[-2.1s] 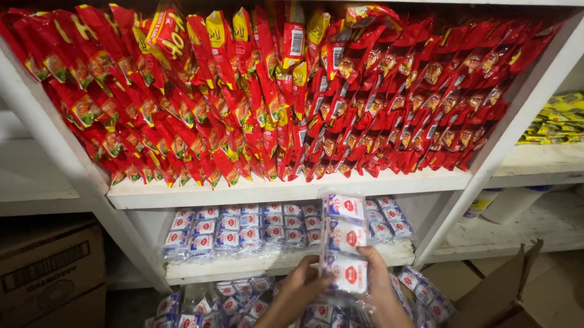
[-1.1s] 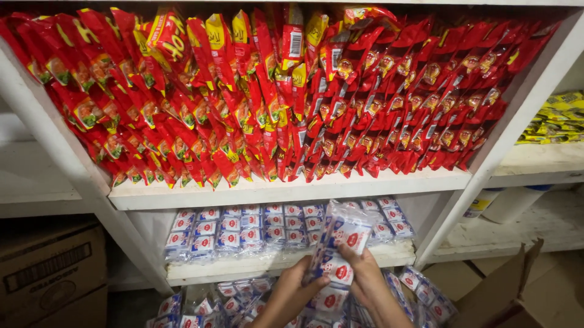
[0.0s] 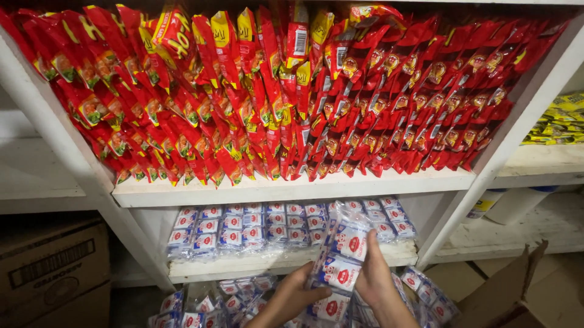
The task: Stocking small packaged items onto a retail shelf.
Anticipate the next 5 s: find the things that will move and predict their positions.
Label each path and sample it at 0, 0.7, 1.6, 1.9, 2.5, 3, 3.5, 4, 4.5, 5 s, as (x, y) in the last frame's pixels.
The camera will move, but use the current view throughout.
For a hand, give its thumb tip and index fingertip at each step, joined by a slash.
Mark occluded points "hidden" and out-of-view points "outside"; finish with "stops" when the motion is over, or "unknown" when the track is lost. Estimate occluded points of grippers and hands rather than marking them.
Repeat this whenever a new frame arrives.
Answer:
clear strip pack of white-and-blue packets: (341, 266) (305, 279) (280, 239) (293, 235) stops
clear strip pack of white-and-blue packets: hidden hidden hidden hidden hidden outside (293, 276) (341, 281) (337, 300) (331, 301)
left hand: (331, 293)/(329, 271) (311, 289)/(311, 281) (288, 265)/(283, 248) outside/(282, 312) (277, 312)/(272, 307) (294, 317)/(291, 312) (284, 263)/(286, 267) (291, 307)/(295, 292) outside/(329, 305) (323, 308)/(322, 302)

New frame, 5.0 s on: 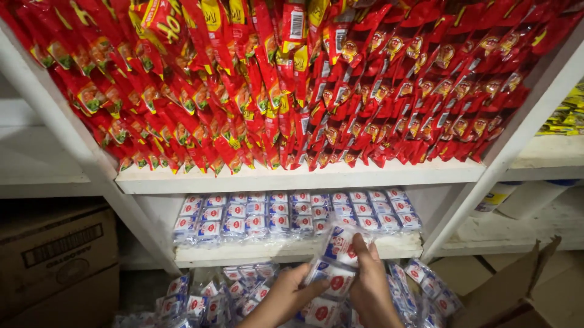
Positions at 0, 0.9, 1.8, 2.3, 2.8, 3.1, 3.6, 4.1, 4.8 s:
clear strip pack of white-and-blue packets: (334, 276) (305, 263) (281, 271) (314, 282) (327, 208) (333, 217) (329, 205) stops
left hand: (325, 282)/(325, 278) (319, 254)/(322, 251) (265, 235)/(277, 235) (323, 270)/(326, 274) (327, 244)/(320, 227) (329, 244)/(321, 230) (322, 258)/(320, 229) (321, 272)/(324, 262) (340, 297)/(337, 300)
right hand: (361, 238)/(352, 234) (334, 253)/(328, 246) (318, 296)/(319, 272) (337, 279)/(334, 280) (337, 245)/(344, 227) (348, 235)/(344, 228) (331, 251)/(336, 238) (339, 261)/(345, 241) (357, 282)/(350, 277)

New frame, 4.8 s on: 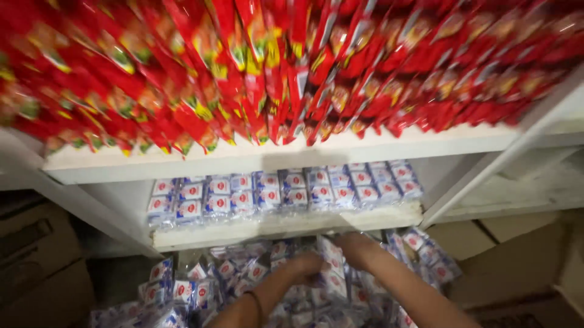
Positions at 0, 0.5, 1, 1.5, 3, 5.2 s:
clear strip pack of white-and-blue packets: (332, 267) (334, 251) (334, 254) (327, 258) (345, 216) (364, 174)
left hand: (328, 267)/(325, 268) (319, 252)/(317, 233) (320, 245)/(313, 228) (316, 247)/(310, 226) (340, 219)/(337, 199) (340, 225)/(339, 205)
right hand: (347, 254)/(338, 248) (353, 221)/(336, 223) (348, 217)/(331, 212) (349, 213)/(334, 207) (347, 228)/(345, 202) (345, 253)/(346, 247)

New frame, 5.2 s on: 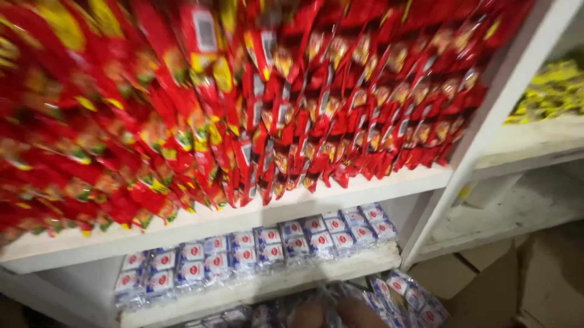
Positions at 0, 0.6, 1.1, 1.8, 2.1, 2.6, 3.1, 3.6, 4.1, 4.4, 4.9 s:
clear strip pack of white-and-blue packets: (332, 308) (320, 264) (301, 290) (284, 305) (294, 318) (296, 324) (302, 327) (299, 316) (310, 319) outside (351, 284)
left hand: (316, 300)/(314, 277) (292, 270)/(274, 249) outside/(296, 297) outside/(276, 312) outside/(279, 325) outside outside outside/(296, 322) outside outside (349, 296)/(340, 279)
right hand: outside/(326, 325) (338, 273)/(327, 264) (321, 287)/(306, 284) (295, 302)/(282, 310) (306, 288)/(287, 297) (308, 288)/(295, 296) (313, 288)/(304, 285) (304, 291)/(305, 291) (331, 276)/(309, 284) (322, 325)/outside (358, 312)/(367, 281)

